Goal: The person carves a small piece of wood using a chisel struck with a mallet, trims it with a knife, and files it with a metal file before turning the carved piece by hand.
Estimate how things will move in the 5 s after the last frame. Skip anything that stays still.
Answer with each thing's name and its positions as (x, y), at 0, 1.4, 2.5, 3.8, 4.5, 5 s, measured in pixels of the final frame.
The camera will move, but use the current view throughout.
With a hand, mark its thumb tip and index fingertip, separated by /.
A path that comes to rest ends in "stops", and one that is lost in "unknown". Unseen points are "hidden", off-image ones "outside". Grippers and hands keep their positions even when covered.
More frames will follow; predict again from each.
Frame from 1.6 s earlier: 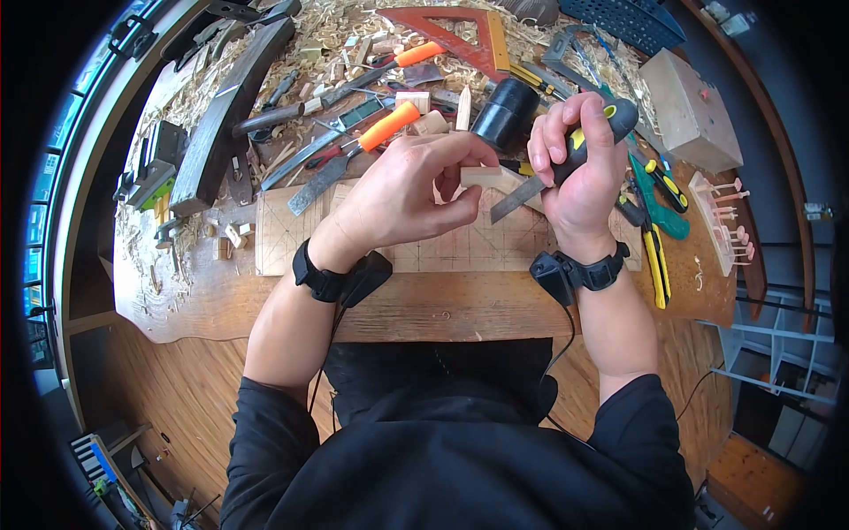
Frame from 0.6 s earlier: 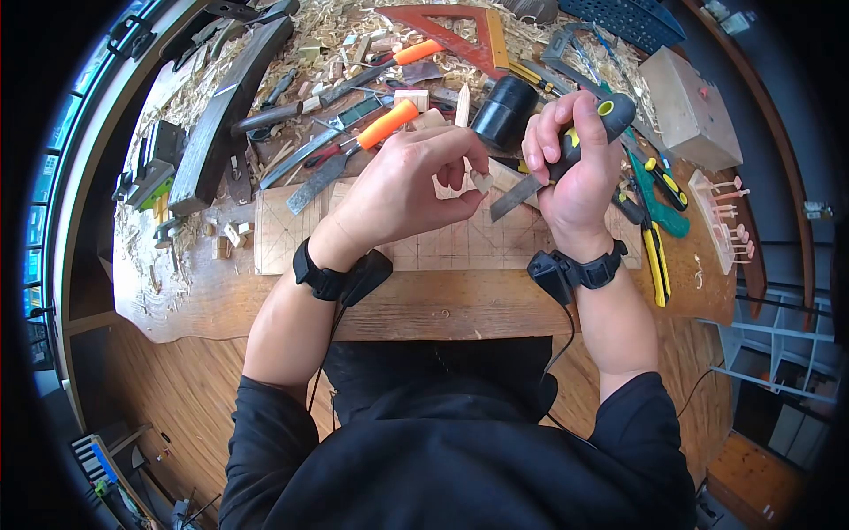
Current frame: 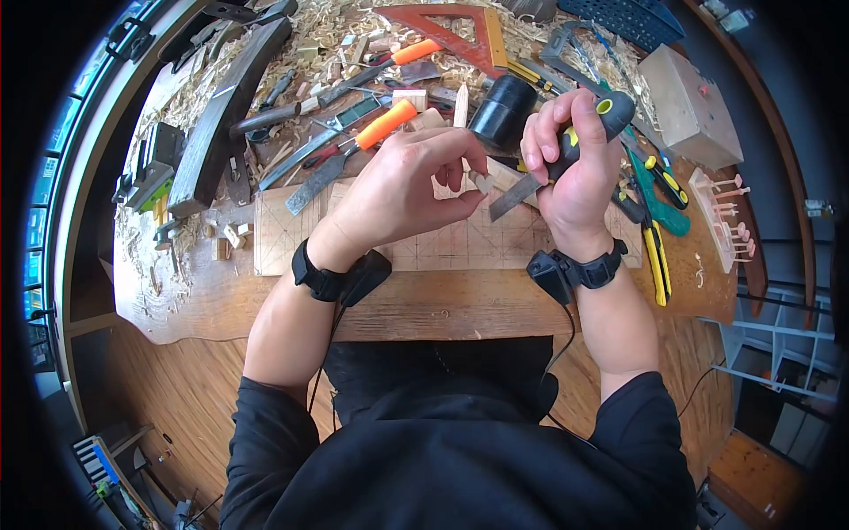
small carved wood piece: (483, 182) (482, 177) (482, 206) stops
chisel with black and yellow-green handle: (566, 151) (565, 151) (567, 157) (579, 149) (598, 151) (603, 152)
left hand: (468, 194)/(473, 175) (486, 198)/(489, 167) (476, 223)/(493, 197) (471, 220)/(484, 199) stops
right hand: (589, 91)/(560, 117) (587, 95)/(559, 117) (649, 124)/(564, 122) (645, 133)/(566, 122) (678, 161)/(597, 129) (685, 166)/(602, 132)

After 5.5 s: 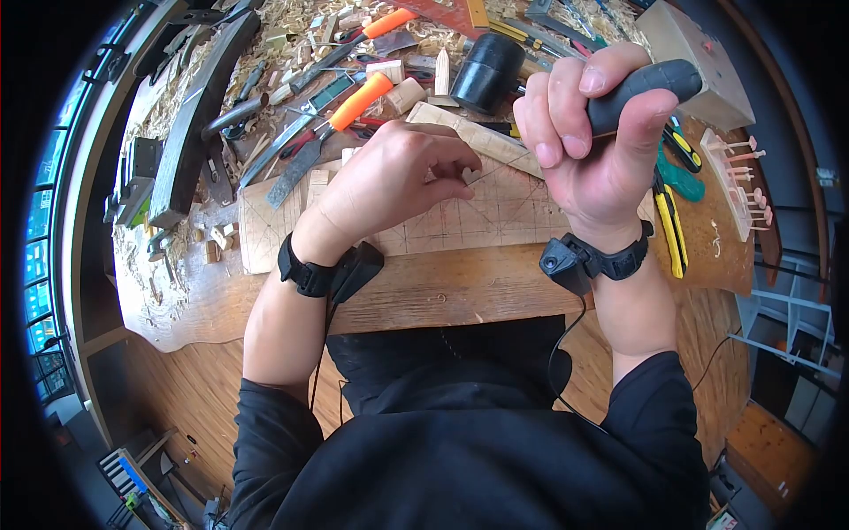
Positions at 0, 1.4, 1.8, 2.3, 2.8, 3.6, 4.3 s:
chisel with black and yellow-green handle: (606, 113) (589, 125) (617, 110) (621, 132) (547, 133) (618, 135) (630, 118)
right hand: (695, 122)/(594, 88) (509, 124)/(520, 123) (568, 80)/(579, 103) (581, 106)/(582, 122) (478, 124)/(507, 132) (584, 104)/(571, 123) (593, 89)/(584, 103)

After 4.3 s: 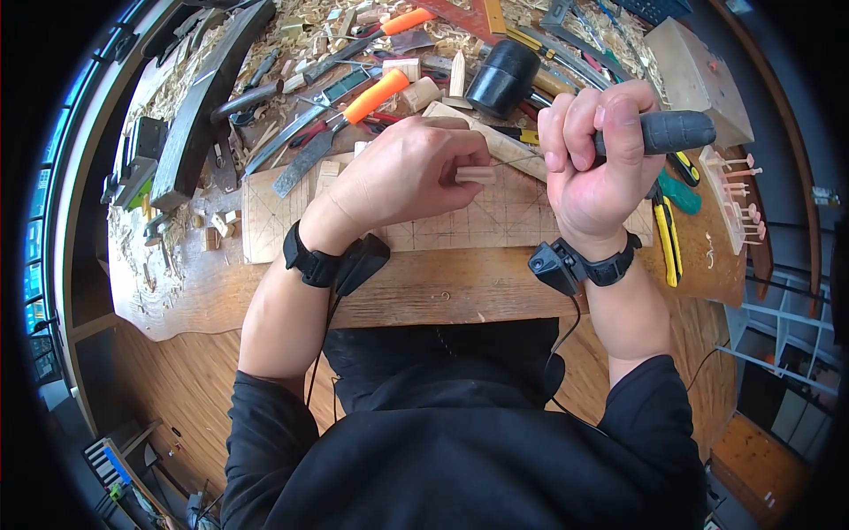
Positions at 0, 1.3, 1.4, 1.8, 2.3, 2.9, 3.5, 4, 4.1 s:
small carved wood piece: (475, 175) (472, 165) (472, 165) (477, 164) (480, 168) (475, 133) (461, 129) stops
chisel with black and yellow-green handle: (646, 134) (631, 132) (631, 132) (631, 134) (631, 135) (629, 112) (521, 88) (532, 86) (531, 80)
left hand: (469, 185)/(475, 167) (474, 186)/(472, 161) (476, 188)/(473, 160) (482, 196)/(482, 158) (478, 196)/(484, 159) (482, 154)/(475, 135) (479, 152)/(463, 121) stops
right hand: (616, 104)/(605, 117) (610, 119)/(581, 120) (610, 118)/(581, 119) unknown

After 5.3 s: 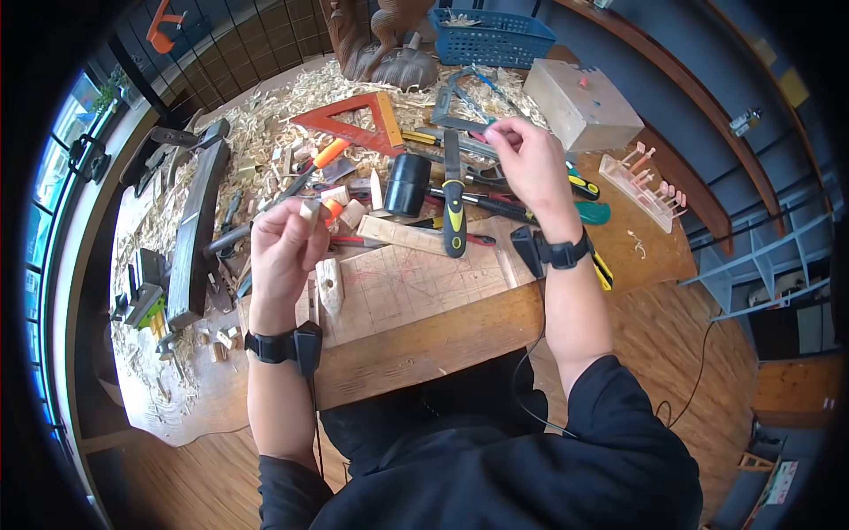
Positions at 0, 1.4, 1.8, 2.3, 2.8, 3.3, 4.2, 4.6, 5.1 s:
small carved wood piece: (310, 211) (326, 241) (332, 248) (385, 257) (398, 271) (399, 279) (403, 277) (412, 283) hidden
long metal file with black and yellow handle: (494, 154) (448, 268) (444, 270) (450, 278) (469, 283) (480, 285) stops
left hand: (298, 215)/(322, 219) (311, 252)/(346, 232) (321, 257)/(349, 232) (389, 266)/(386, 245) (410, 283)/(399, 266) (411, 286)/(400, 273) (418, 284)/(408, 269) (414, 284)/(408, 275) (425, 283)/(420, 277)
right hand: (490, 136)/(492, 133) (488, 272)/(473, 249) (476, 282)/(469, 253) (482, 290)/(470, 269) (510, 295)/(492, 271) stops

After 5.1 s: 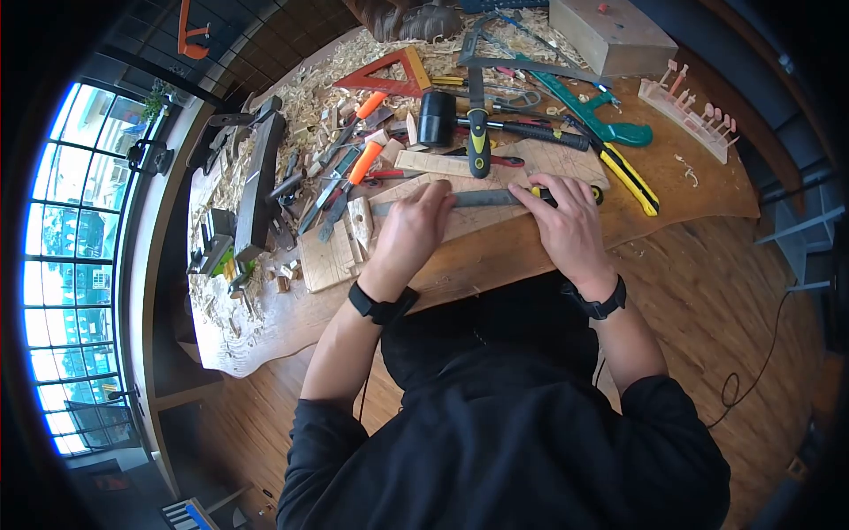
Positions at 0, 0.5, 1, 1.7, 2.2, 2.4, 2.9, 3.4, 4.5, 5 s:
left hand: (449, 200)/(444, 194) (427, 196)/(422, 191) (424, 195)/(421, 192) (445, 192)/(441, 190) (447, 196)/(443, 193) (425, 190)/(420, 192) (445, 190)/(441, 192) (440, 187)/(436, 186) (462, 196)/(456, 197) (463, 193)/(457, 193)

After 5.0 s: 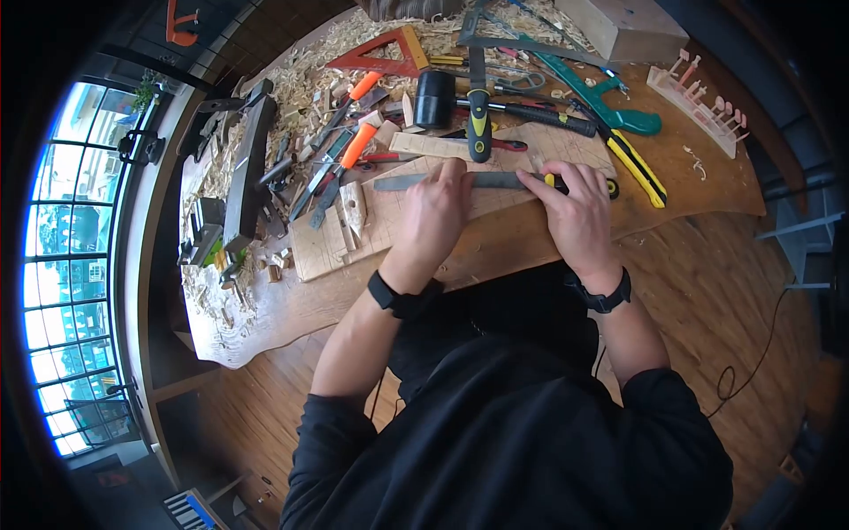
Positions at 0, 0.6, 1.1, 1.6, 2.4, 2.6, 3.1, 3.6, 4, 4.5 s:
left hand: (462, 178)/(456, 178) (424, 170)/(416, 174) (424, 173)/(420, 175) (433, 173)/(429, 175) (414, 169)/(406, 172) (456, 180)/(451, 179) (451, 177)/(443, 179) (445, 174)/(441, 175) (473, 179)/(465, 182) (451, 166)/(444, 166)

